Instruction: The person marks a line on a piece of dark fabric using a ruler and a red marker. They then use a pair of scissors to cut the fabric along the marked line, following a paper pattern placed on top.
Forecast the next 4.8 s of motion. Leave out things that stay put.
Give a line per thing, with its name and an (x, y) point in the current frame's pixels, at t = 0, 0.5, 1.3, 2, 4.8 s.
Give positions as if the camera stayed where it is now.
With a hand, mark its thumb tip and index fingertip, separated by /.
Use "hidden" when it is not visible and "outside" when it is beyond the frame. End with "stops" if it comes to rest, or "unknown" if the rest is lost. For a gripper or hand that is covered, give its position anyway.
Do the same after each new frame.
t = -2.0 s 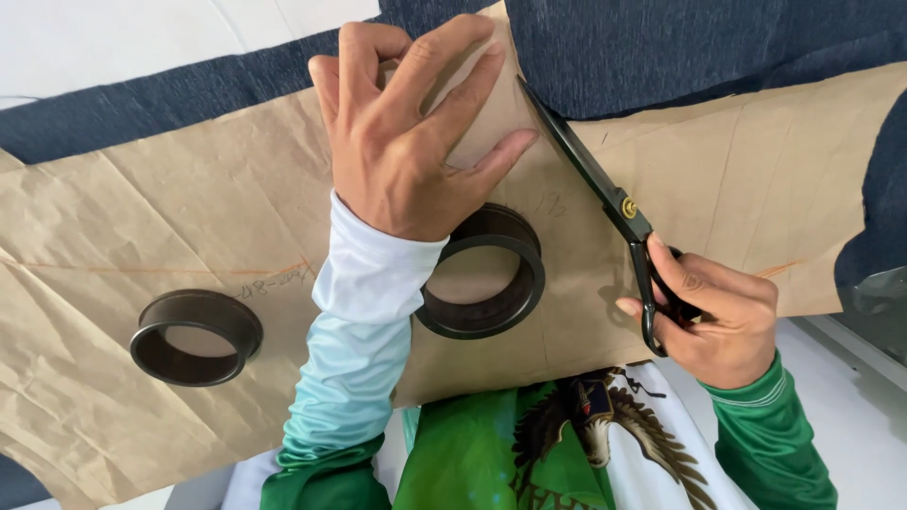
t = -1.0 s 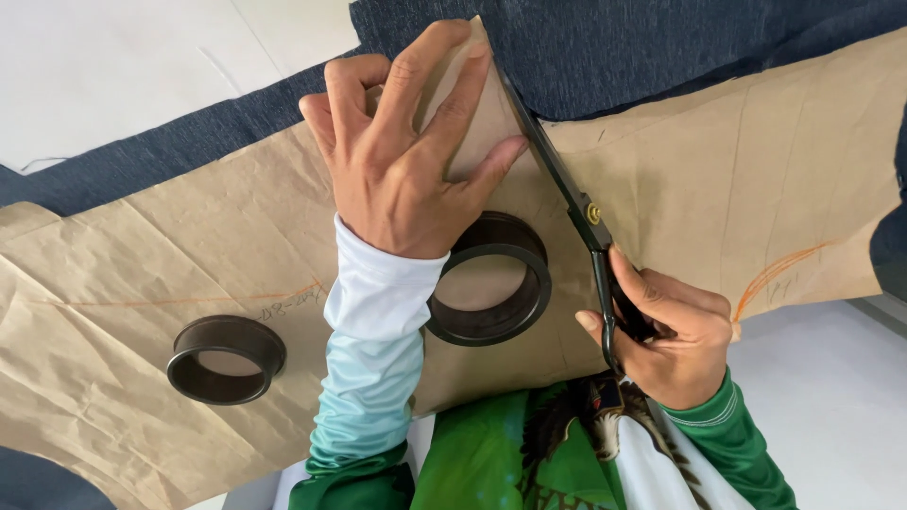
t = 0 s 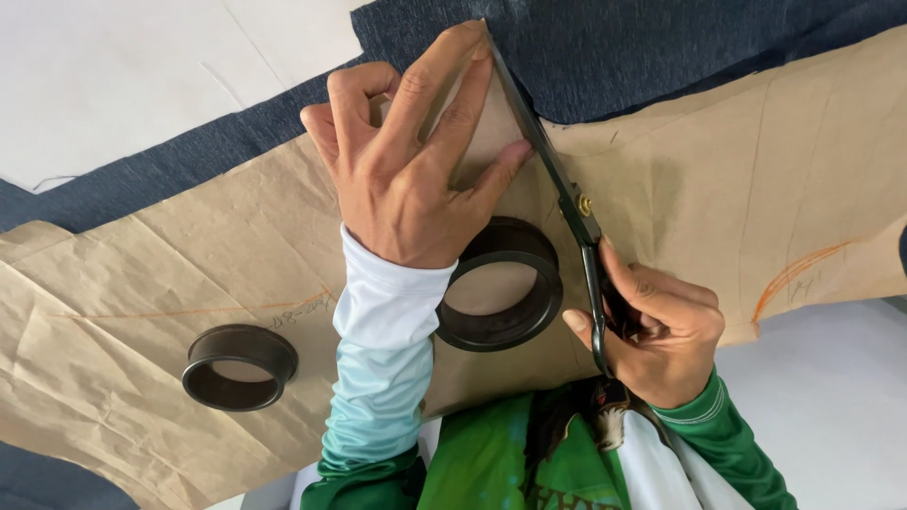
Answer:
black tailor's scissors with gold pivot: (578, 211) (576, 206) (575, 194) (614, 203) hidden
left hand: (519, 123)/(485, 57) (527, 125)/(482, 53) (533, 126)/(480, 57) (529, 144)/(462, 76) (455, 139)/(469, 85)
right hand: (564, 311)/(602, 243) (565, 309)/(600, 240) (568, 299)/(602, 228) (659, 322)/(654, 229) unknown

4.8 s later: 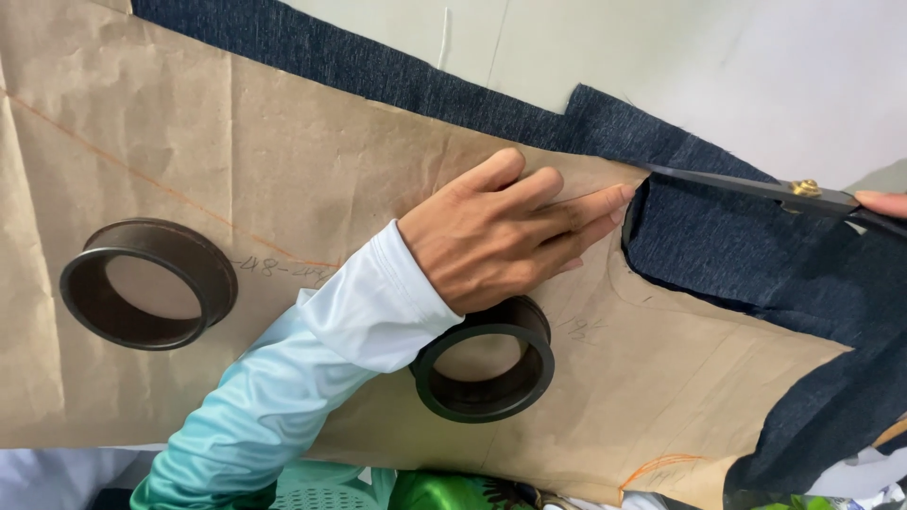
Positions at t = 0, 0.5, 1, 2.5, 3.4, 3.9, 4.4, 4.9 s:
black tailor's scissors with gold pivot: hidden hidden (762, 194) (717, 184) (702, 187) (696, 190) (676, 184) (642, 183)
left hand: (577, 226)/(624, 200) (580, 255)/(614, 220) (580, 252)/(616, 220) (488, 268)/(477, 219) (474, 267)/(481, 200) (475, 261)/(468, 201) (479, 266)/(462, 204) (471, 265)/(449, 205)

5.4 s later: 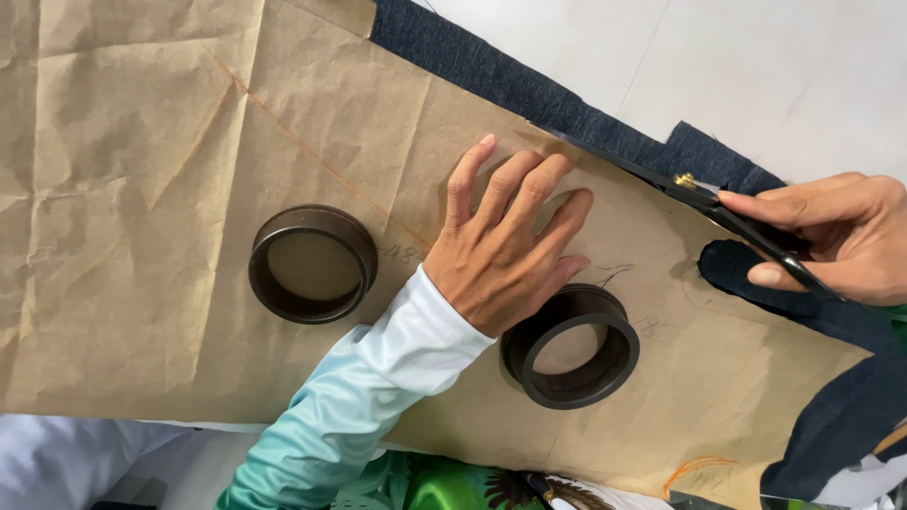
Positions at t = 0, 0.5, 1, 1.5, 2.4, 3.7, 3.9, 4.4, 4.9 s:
black tailor's scissors with gold pivot: (686, 191) (689, 190) (673, 179) (653, 173) (630, 159) (589, 147) (590, 146) (582, 139) (585, 138)
left hand: (575, 256)/(577, 199) (537, 203)/(547, 192) (515, 195)/(477, 143) (492, 199)/(460, 139) (447, 184)/(370, 56) (427, 189)/(330, 45) (414, 180)/(309, 32) stops
right hand: (749, 277)/(731, 197) (748, 271)/(734, 197) (734, 261)/(714, 179) (719, 259)/(702, 178) (694, 251)/(676, 169) (651, 245)/(635, 154) (650, 242)/(636, 155) (647, 236)/(628, 146) (650, 228)/(634, 146)

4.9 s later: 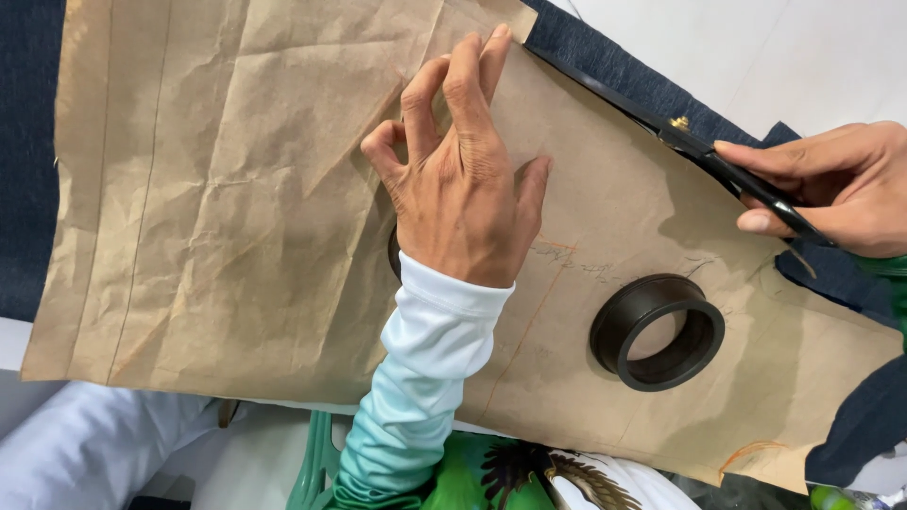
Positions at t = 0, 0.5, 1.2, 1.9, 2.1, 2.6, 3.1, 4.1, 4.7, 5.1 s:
black tailor's scissors with gold pivot: (679, 137) (707, 141) (691, 235) (539, 231) (504, 233) (482, 233) (481, 223) (472, 222) (479, 215) (481, 210)
left hand: (535, 172)/(491, 36) (537, 154)/(466, 47) unknown
right hand: (742, 221)/(730, 145) (772, 231)/(754, 150) (734, 339)/(725, 265) (531, 357)/(544, 284) (467, 359)/(507, 286) (404, 336)/(486, 281) (401, 328)/(482, 276) (399, 327)/(467, 279) (398, 323)/(476, 269) (403, 305)/(478, 260)

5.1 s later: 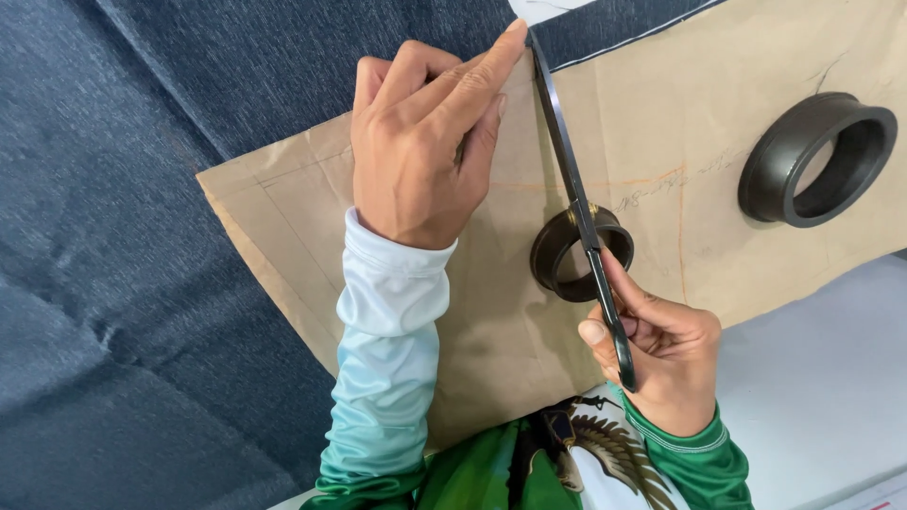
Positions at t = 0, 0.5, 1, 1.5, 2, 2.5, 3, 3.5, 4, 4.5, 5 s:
black tailor's scissors with gold pivot: (582, 217) (588, 209) (812, 41) (766, 109) (792, 47) outside outside outside outside outside outside
narrow dark denim offcut strip: (624, 23) (624, 23) outside outside stops
left hand: (490, 77)/(515, 30) (489, 87)/(517, 37) (477, 116)/(505, 106) (476, 162)/(510, 134) (531, 163)/(513, 104) (517, 161)/(497, 99) (510, 159)/(488, 98) (498, 158)/(489, 96) (496, 157)/(484, 100) (503, 155)/(486, 103) (512, 157)/(490, 103)
right hand: (582, 331)/(608, 254) (598, 323)/(618, 244) (781, 153)/(816, 85) (846, 198)/(832, 114) outside/(871, 37) (868, 30)/outside (875, 19)/outside (859, 19)/outside (873, 1)/outside (839, 9)/outside (816, 17)/outside

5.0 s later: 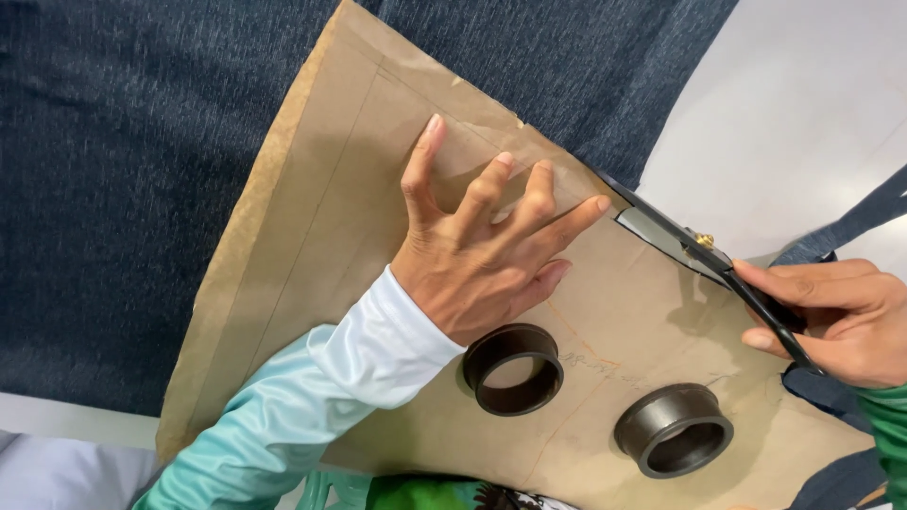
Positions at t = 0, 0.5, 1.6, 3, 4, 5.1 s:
black tailor's scissors with gold pivot: (700, 249) (688, 238) (673, 222) (647, 204) (620, 175) (598, 135)
left hand: (563, 245)/(608, 195) (555, 243)/(600, 193) (559, 246)/(596, 195) (555, 238)/(595, 192) (548, 250)/(583, 193) (523, 212)/(559, 187)
right hand: (749, 336)/(743, 262) (732, 326)/(730, 245) (721, 315)/(719, 232) (696, 297)/(695, 216) (669, 273)/(663, 183) (654, 244)/(639, 148)

